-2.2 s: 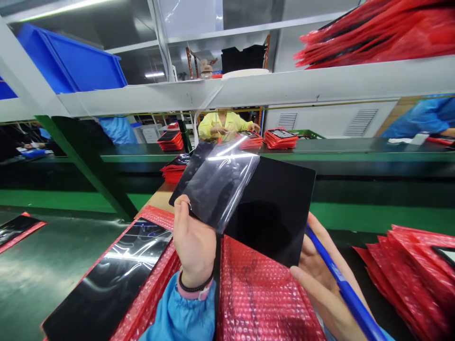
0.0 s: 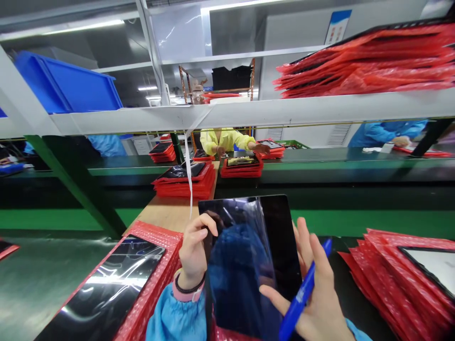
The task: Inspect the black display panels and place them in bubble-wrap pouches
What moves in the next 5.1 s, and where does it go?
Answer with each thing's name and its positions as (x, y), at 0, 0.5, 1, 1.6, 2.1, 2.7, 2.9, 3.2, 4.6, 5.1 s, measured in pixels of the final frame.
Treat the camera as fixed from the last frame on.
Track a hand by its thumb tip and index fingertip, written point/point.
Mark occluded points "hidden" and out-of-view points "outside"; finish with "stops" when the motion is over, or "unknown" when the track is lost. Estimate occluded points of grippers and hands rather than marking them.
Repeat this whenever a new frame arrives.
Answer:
blue pen: (304, 292) (339, 290) (365, 262) (346, 249) (345, 246) (349, 247) (354, 253) (359, 259) (305, 285) (316, 265)
black display panel: (250, 265) (256, 268) (277, 270) (276, 270) (276, 271) (282, 274) (276, 278) (287, 288) (239, 336) (91, 311)
red bubble-wrap pouch: (231, 334) (231, 334) (231, 334) (231, 334) (231, 334) (231, 334) (231, 334) (231, 334) (234, 337) (98, 315)
left hand: (207, 231)/(215, 238) (220, 242)/(229, 254) (246, 266)/(211, 214) (260, 269)/(243, 221) (240, 252)/(245, 211) (246, 242)/(242, 208) (248, 256)/(241, 206) (234, 232)/(241, 209) (223, 289)/(211, 268) (91, 274)/(104, 253)
right hand: (271, 274)/(309, 233) (292, 273)/(293, 269) (310, 253)/(344, 260) (312, 238)/(335, 233) (313, 228)/(325, 226) (321, 237)/(328, 226) unknown

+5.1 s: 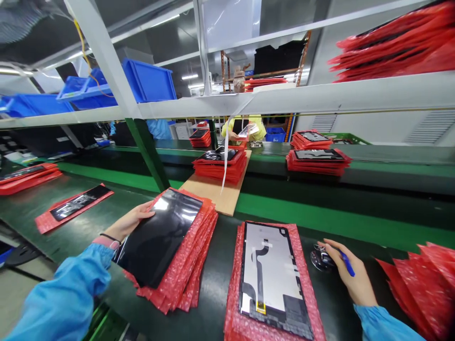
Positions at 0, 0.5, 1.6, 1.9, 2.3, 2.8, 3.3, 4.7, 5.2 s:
blue pen: (346, 262) hidden (335, 307) (338, 308) (350, 311) (338, 300) (381, 275) (394, 253) (414, 287)
black display panel: (272, 277) (272, 277) (272, 277) (274, 271) (268, 273) (256, 259) (276, 242) (303, 223) (323, 222)
left hand: (161, 213)/(166, 204) (175, 211)/(174, 202) (248, 248)/(245, 242) (261, 253)/(251, 237) (250, 259)/(249, 244) (237, 237)/(238, 222) (251, 217)/(252, 200) (290, 238)/(309, 228) (265, 197)/(264, 202)

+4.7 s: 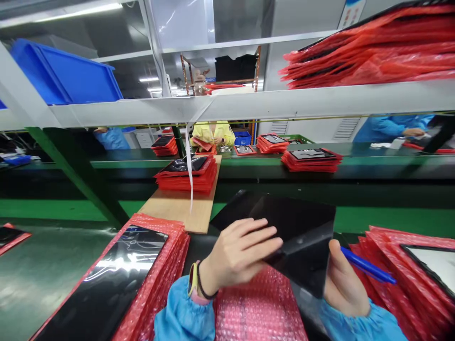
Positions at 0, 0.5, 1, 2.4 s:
blue pen: (364, 264) (385, 297) (360, 282) (381, 313)
black display panel: (277, 237) (295, 234) (266, 229) (244, 245)
left hand: (266, 262)/(285, 248) (236, 215)/(235, 221) (205, 206)/(207, 204) (190, 206)/(190, 213)
right hand: (329, 236)/(297, 240) (343, 261)/(303, 236) (316, 251)/(298, 233) (297, 264)/(285, 260)

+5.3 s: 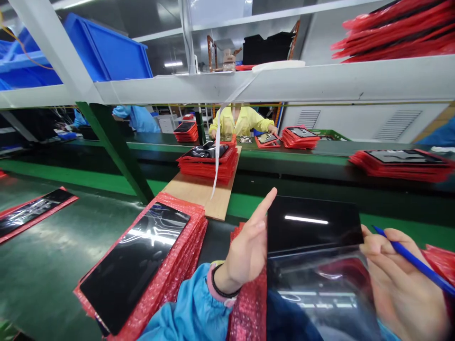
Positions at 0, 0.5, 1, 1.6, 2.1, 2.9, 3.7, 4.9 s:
blue pen: (416, 262) (413, 267) (402, 268) (390, 269) (315, 271) (342, 298) (366, 287) (339, 337)
black display panel: (318, 273) (318, 275) (315, 275) (310, 279) (272, 296) (217, 302) (136, 261) (132, 265)
red bubble-wrap pouch: (250, 303) (250, 303) (250, 303) (250, 303) (273, 302) (224, 319) (140, 266) (136, 267)
left hand: (266, 221)/(278, 190) (264, 214)/(269, 188) (263, 212)/(267, 188) (263, 210)/(263, 192) (235, 276)/(235, 263) (206, 261)/(206, 234) (135, 228)/(139, 209) (237, 270)/(234, 255)
right hand: (361, 246)/(389, 235) (378, 247)/(401, 250) unknown

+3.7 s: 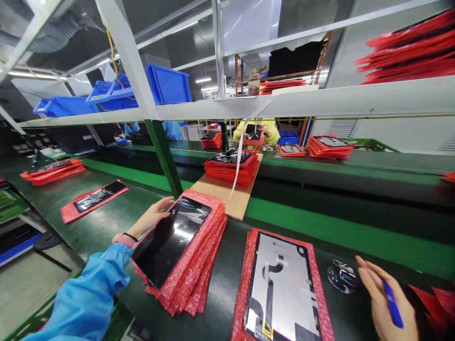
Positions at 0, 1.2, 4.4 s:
blue pen: (391, 303) (352, 340) (437, 299)
black display panel: (172, 239) (180, 231) (180, 231)
black display panel: (282, 289) (282, 289) (316, 220)
red bubble-wrap pouch: (175, 242) (182, 233) (182, 233)
left hand: (173, 213)/(175, 199) (252, 260)/(250, 249) (253, 194)/(253, 193)
right hand: (360, 271)/(363, 265) (306, 307)/(323, 337) (392, 253)/(355, 234)

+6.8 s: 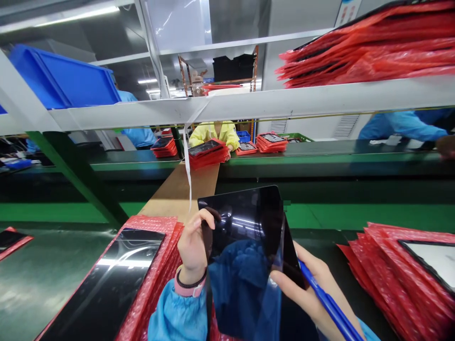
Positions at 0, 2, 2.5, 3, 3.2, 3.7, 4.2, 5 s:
blue pen: (328, 303) (337, 245) (335, 240) (348, 250) (347, 249) (324, 257) (286, 270) (309, 275)
black display panel: (252, 265) (273, 265) (274, 267) (280, 271) (281, 272) (272, 290) (252, 309) (216, 325)
red bubble-wrap pouch: (224, 330) (224, 330) (224, 330) (224, 330) (224, 330) (224, 330) (248, 311) (218, 329)
left hand: (199, 219)/(212, 230) (249, 258)/(240, 224) (224, 217)/(231, 208) (237, 224)/(234, 202) (236, 223)/(235, 203) (228, 223)/(233, 211) (218, 294)/(219, 281) (201, 291)/(200, 256)
right hand: (270, 266)/(264, 240) (305, 239)/(326, 235) (309, 232)/(319, 225) (309, 227)/(318, 227) (308, 226)/(318, 227) (288, 238)/(301, 223) (267, 259)/(273, 251) (287, 257)/(295, 238)

